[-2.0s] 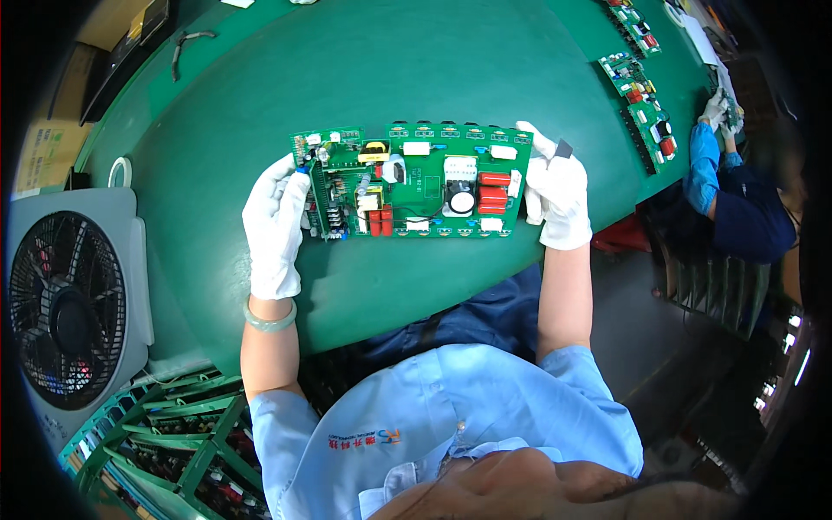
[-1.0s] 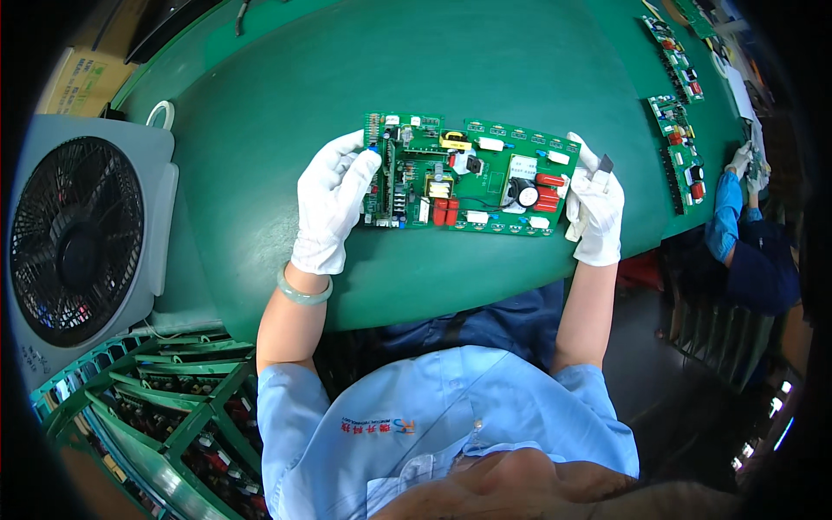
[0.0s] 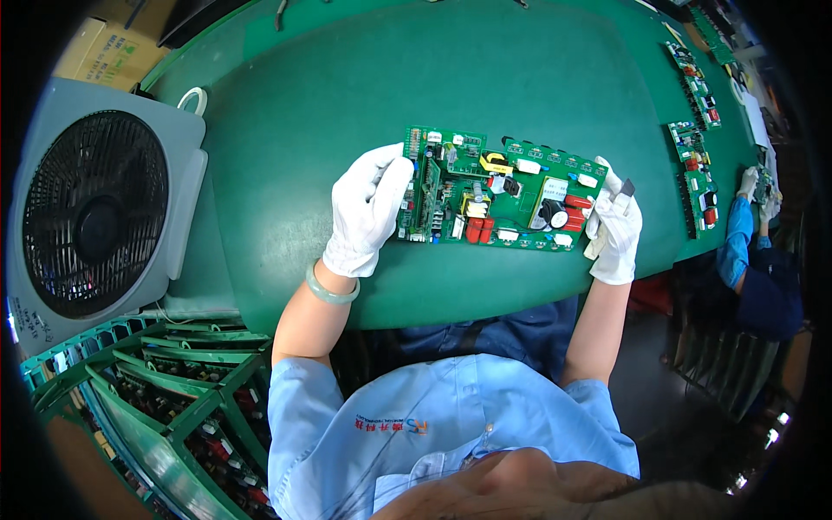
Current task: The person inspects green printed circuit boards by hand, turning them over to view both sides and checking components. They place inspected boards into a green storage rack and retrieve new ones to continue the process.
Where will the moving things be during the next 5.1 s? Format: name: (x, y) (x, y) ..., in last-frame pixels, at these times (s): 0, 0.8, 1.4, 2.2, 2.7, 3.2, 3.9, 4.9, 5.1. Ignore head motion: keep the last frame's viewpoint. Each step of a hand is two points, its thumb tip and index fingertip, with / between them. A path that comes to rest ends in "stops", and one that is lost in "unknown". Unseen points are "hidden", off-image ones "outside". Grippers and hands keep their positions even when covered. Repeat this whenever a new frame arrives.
small gray metal blade: (628, 188) (607, 174) (582, 167) (585, 167) (597, 168) (611, 174) (605, 169) (614, 179) (615, 179)
left hand: (403, 169)/(405, 152) (408, 152)/(399, 139) (446, 164)/(458, 140) (447, 165)/(451, 140) (401, 158)/(404, 166) stops
right hand: (603, 195)/(597, 164) (588, 177)/(584, 162) (564, 177)/(568, 165) (568, 171)/(570, 157) (579, 170)/(583, 154) (594, 175)/(592, 156) (591, 170)/(586, 155) (598, 179)/(598, 157) (599, 180)/(601, 156)

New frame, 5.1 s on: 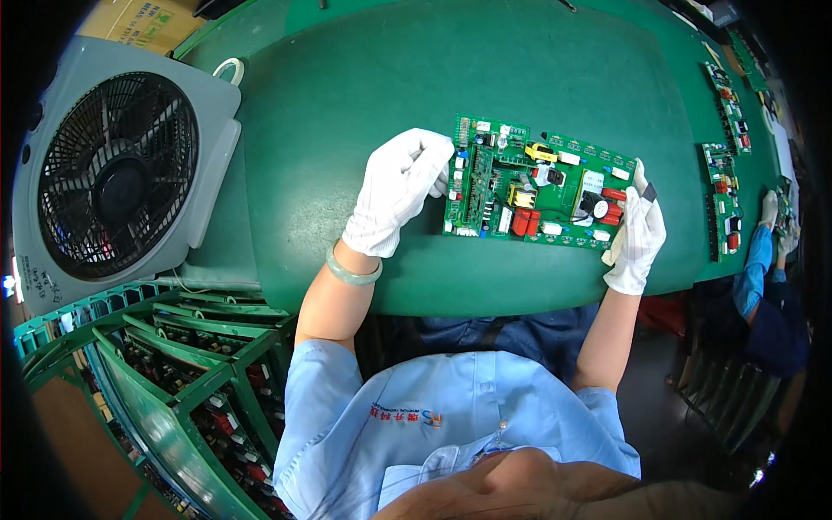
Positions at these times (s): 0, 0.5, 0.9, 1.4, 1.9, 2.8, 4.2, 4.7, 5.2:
green circuit board: (543, 186) (544, 188) (539, 174) (439, 141) (443, 146) (270, 111) (263, 115) stops
small gray metal blade: (649, 192) (652, 196) (637, 180) (624, 194) (613, 191) (617, 190) hidden (667, 345) hidden
left hand: (445, 147)/(449, 153) (445, 151)/(448, 155) (439, 129)/(439, 115) (484, 189)/(465, 126) (475, 199)/(476, 140) (304, 125)/(280, 89) (593, 112)/(594, 74) (536, 48)/(514, 20) (616, 382)/(637, 371)
right hand: (634, 191)/(637, 168) (633, 194)/(639, 171) (624, 180)/(631, 159) (609, 198)/(596, 200) (597, 196)/(589, 175) (600, 197)/(590, 186) (678, 368)/(685, 349) (671, 335)/(671, 320) (735, 235)/(749, 219)

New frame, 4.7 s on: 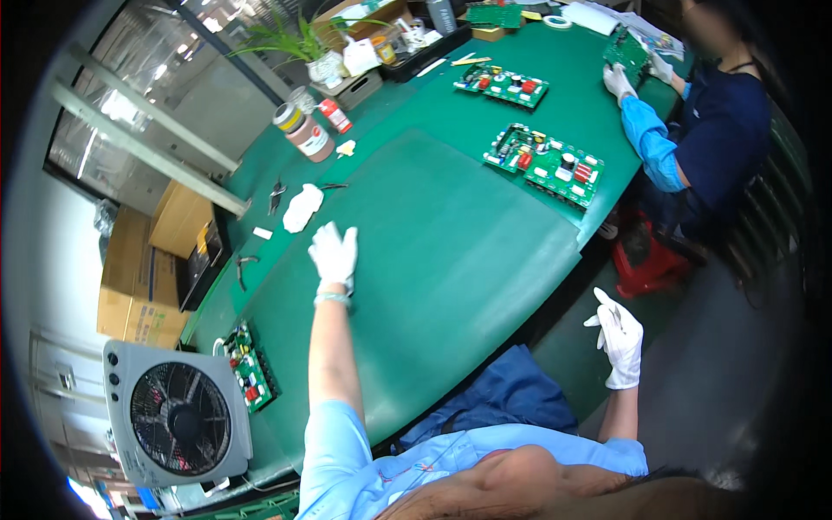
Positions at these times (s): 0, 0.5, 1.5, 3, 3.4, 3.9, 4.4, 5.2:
green circuit board: (247, 368) (247, 368) (247, 368) (247, 368) (248, 369) (248, 365) (258, 367) (196, 394)
green circuit board: (545, 164) (539, 162) (352, 302) (283, 339) (280, 342) (280, 342) (291, 336) (213, 356)
small gray metal blade: (615, 316) hidden hidden (376, 237) (374, 239) (375, 240) (371, 243) hidden
left hand: (353, 231)/(333, 225) (582, 392)/(602, 365) (303, 369)/(290, 361) (270, 338)/(249, 343) (246, 339)/(232, 347) (251, 334)/(250, 346) (277, 337)/(271, 346) (181, 363)/(184, 366)
right hand: (606, 307)/(601, 294) (580, 165)/(572, 138) (333, 305)/(332, 297) (363, 254)/(363, 257) (362, 255)/(360, 258) (362, 255)/(361, 258) (359, 258)/(359, 260) (365, 247)/(359, 247)

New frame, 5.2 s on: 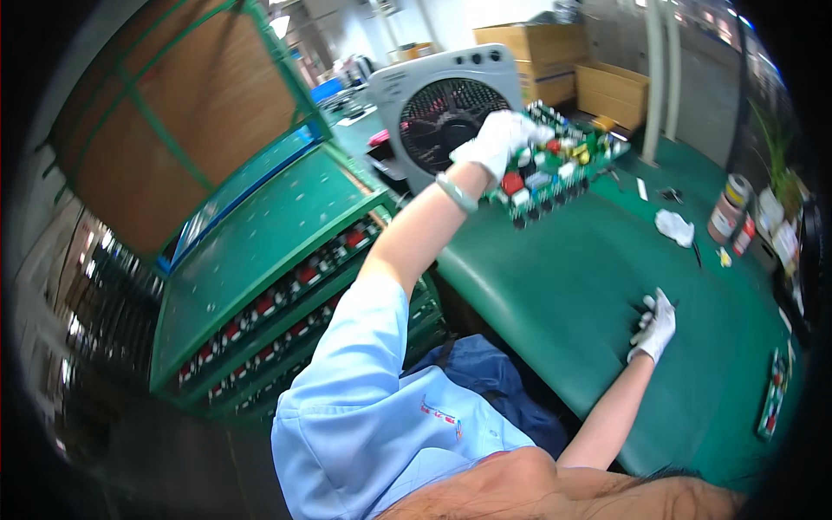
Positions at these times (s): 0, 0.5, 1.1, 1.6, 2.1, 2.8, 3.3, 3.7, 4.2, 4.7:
green circuit board: (523, 153) (285, 154) (255, 197) (262, 201) (261, 202) (261, 202) (264, 199) (272, 191) stops
green circuit board: (564, 169) (307, 148) (287, 167) (299, 182) (296, 172) (299, 170) (299, 162) stops
left hand: (547, 136)/(542, 139) (293, 125)/(290, 132) (273, 154)/(272, 164) (276, 176)/(269, 185) (305, 186)/(307, 163) (313, 180)/(316, 162) (275, 216)/(275, 183) (280, 210)/(281, 186) (283, 209)/(283, 184) (277, 207)/(272, 176)
right hand: (662, 297)/(659, 290) (663, 297)/(661, 290) (662, 305)/(663, 299) (666, 307)/(668, 302) (658, 330)/(674, 305) (666, 322)/(672, 313) (678, 303)/(664, 302) (683, 308)/(668, 309) (670, 309)/(676, 302) (662, 302)/(664, 296)

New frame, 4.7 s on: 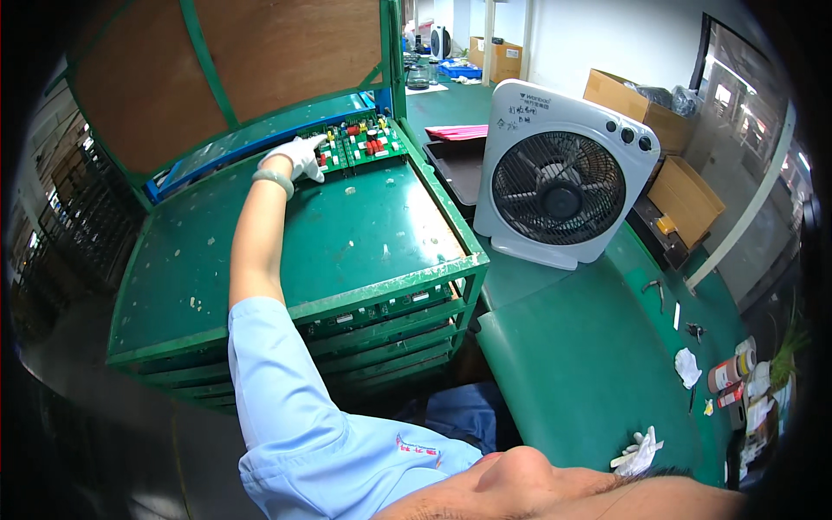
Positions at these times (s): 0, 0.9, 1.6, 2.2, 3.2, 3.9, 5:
green circuit board: outside outside outside (646, 477) (618, 425) (622, 433) (623, 434)
left hand: (318, 180)/(324, 136) (605, 435)/(632, 411) (592, 441)/(618, 421) (611, 422)/(628, 404) (625, 382)/(623, 381) stops
right hand: (650, 436)/(653, 428) (649, 514)/(645, 510) outside (590, 478)/(592, 474) (637, 467)/(632, 466) (640, 477)/(638, 475) (638, 476)/(634, 474)

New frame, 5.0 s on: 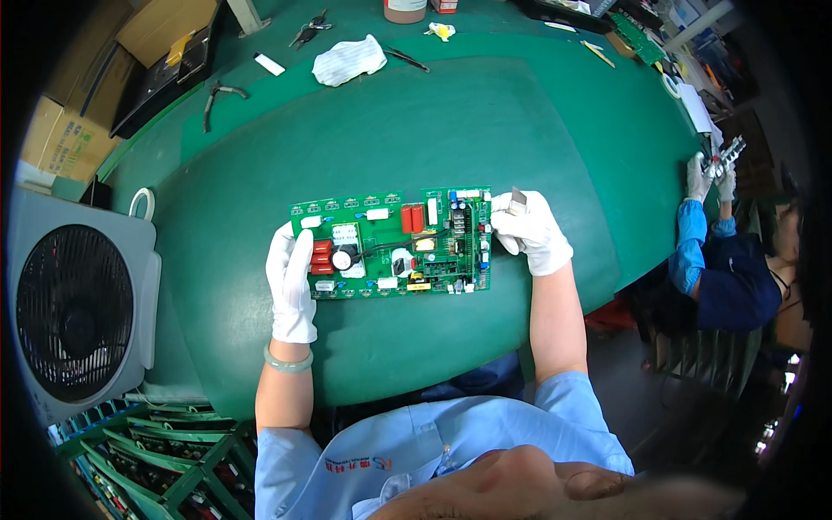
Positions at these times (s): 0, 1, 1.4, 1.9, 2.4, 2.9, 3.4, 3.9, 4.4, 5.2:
small gray metal blade: (517, 201) (514, 200) (513, 200) (512, 198) (513, 199) (512, 198) (511, 198) (513, 196) (511, 189) (508, 179)
right hand: (491, 217)/(483, 215) (488, 215)/(481, 215) (488, 217)/(475, 210) (488, 218)/(474, 207) (487, 217)/(474, 207) (487, 217)/(475, 208) (485, 217)/(474, 208) (487, 212)/(476, 209) (487, 203)/(477, 200) (488, 196)/(482, 186)

